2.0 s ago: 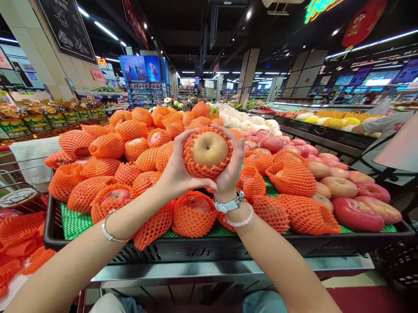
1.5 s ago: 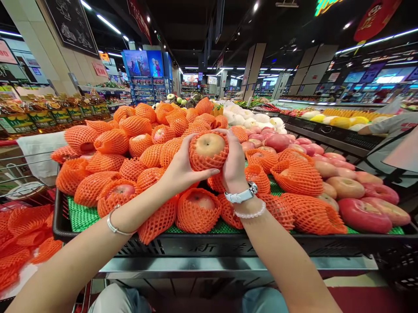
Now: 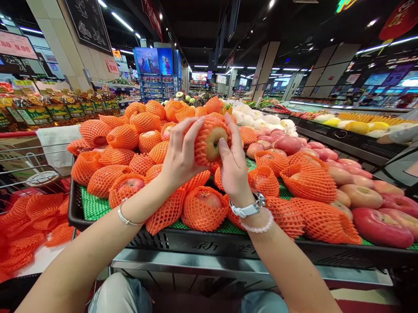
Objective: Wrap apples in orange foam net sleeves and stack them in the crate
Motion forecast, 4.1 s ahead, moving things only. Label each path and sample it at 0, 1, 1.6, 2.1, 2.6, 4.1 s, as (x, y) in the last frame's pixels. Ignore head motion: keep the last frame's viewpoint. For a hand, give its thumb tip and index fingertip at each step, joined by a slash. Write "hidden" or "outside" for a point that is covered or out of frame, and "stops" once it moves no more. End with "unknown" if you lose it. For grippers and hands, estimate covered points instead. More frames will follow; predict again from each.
yellowish apple in orange foam net: (211, 143) (205, 141) (208, 144) (206, 142) (208, 146) (195, 135)
left hand: (220, 166)/(205, 120) (214, 169)/(198, 119) (214, 163)/(207, 124) (210, 160)/(205, 123) (210, 161)/(208, 126) (197, 145)/(194, 110)
right hand: (221, 139)/(221, 112) (198, 158)/(211, 111) (260, 175)/(250, 173) (264, 193)/(253, 183) (257, 173)/(251, 165) (232, 155)/(246, 152)

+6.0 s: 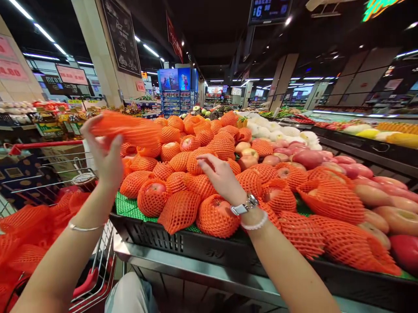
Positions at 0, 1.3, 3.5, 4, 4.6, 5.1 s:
orange foam net sleeve: (127, 130) (229, 136) (223, 139) (219, 137) (222, 138) (226, 137)
red apple: hidden hidden hidden (253, 129) (245, 131) (232, 140)
left hand: (142, 129)/(122, 112) (219, 131)/(216, 138) (217, 150)/(218, 145) (211, 150)/(214, 143) (215, 150)/(218, 143) (228, 145)/(223, 128)
right hand: (199, 159)/(195, 159) (219, 151)/(242, 117) unknown

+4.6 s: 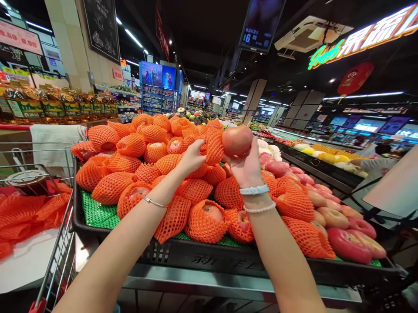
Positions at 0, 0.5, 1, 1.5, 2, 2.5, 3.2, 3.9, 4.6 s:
orange foam net sleeve: (214, 145) (220, 145) (219, 153) (219, 148) (219, 153) (223, 151) (216, 140) (218, 138) (227, 144)
red apple: (237, 141) (225, 148) (222, 155) (221, 153) (221, 155) (224, 152) (218, 141) (219, 139) (228, 145)
left hand: (206, 156)/(211, 149) (222, 153)/(218, 136) (217, 165)/(216, 154) (218, 166)/(215, 157) (212, 165)/(212, 158) (216, 166)/(213, 157) (217, 152)/(208, 144) (213, 138)/(205, 142) (227, 156)/(220, 146)
right hand: (255, 134)/(241, 134) (232, 144)/(231, 138) unknown

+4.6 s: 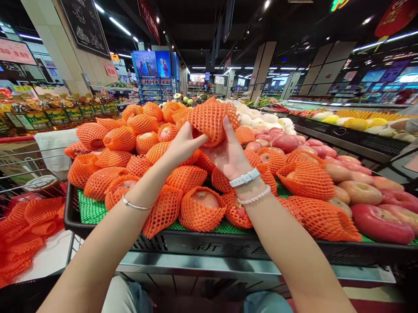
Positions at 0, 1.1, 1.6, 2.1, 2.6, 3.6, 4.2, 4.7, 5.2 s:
orange foam net sleeve: (212, 121) (212, 114) (225, 134) (222, 138) (222, 140) (218, 139) (216, 140) (217, 139) (220, 140)
red apple: (213, 122) (212, 115) (225, 135) (222, 138) (222, 140) (218, 139) (216, 140) (217, 139) (220, 140)
left hand: (214, 135)/(205, 125) (225, 145)/(203, 95) (233, 166)/(224, 113) (230, 155)/(221, 121) (228, 159)/(223, 120) (221, 154)/(221, 123) (220, 157)/(223, 114) (218, 157)/(222, 119) (221, 157)/(222, 121)
right hand: (222, 114)/(203, 119) (211, 125)/(218, 102) (258, 117)/(227, 107) (240, 128)/(237, 111) (246, 127)/(230, 116) (243, 115)/(217, 114) (228, 123)/(215, 119) (228, 123)/(217, 118) (236, 122)/(223, 127)

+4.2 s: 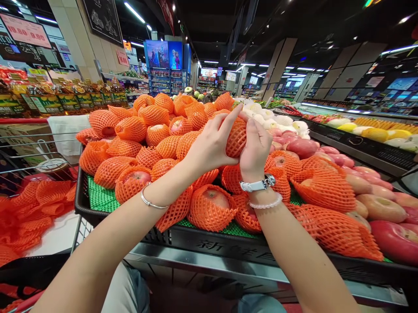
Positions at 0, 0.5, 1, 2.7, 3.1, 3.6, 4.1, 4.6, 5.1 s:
orange foam net sleeve: (234, 136) (236, 136) (238, 137) (244, 132) (235, 141) (234, 137) (195, 115) (210, 125) (224, 143)
red apple: (234, 136) (236, 136) (238, 137) (244, 132) (235, 141) (234, 137) (196, 116) (211, 124) (224, 143)
left hand: (236, 156)/(246, 109) (233, 155)/(244, 115) (236, 156)/(244, 117) (252, 158)/(239, 87) (253, 142)/(250, 127) (249, 145)/(255, 127) (180, 98)/(197, 92) (200, 113)/(216, 110) unknown
right hand: (251, 119)/(237, 113) (251, 119)/(239, 113) (261, 118)/(245, 123) unknown

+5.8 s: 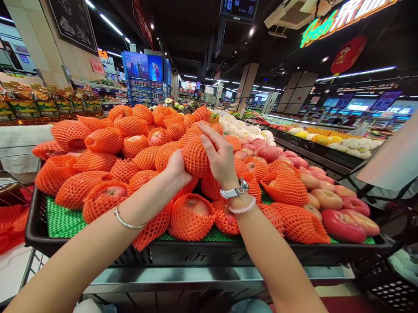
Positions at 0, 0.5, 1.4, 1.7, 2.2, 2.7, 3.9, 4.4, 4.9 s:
right hand: (202, 137)/(193, 128) (206, 138)/(194, 135) (202, 143)/(189, 135) (203, 143)/(194, 123) (202, 142)/(189, 127) (207, 143)/(190, 135) (199, 144)/(192, 139) (207, 144)/(192, 132) (200, 149)/(194, 128)

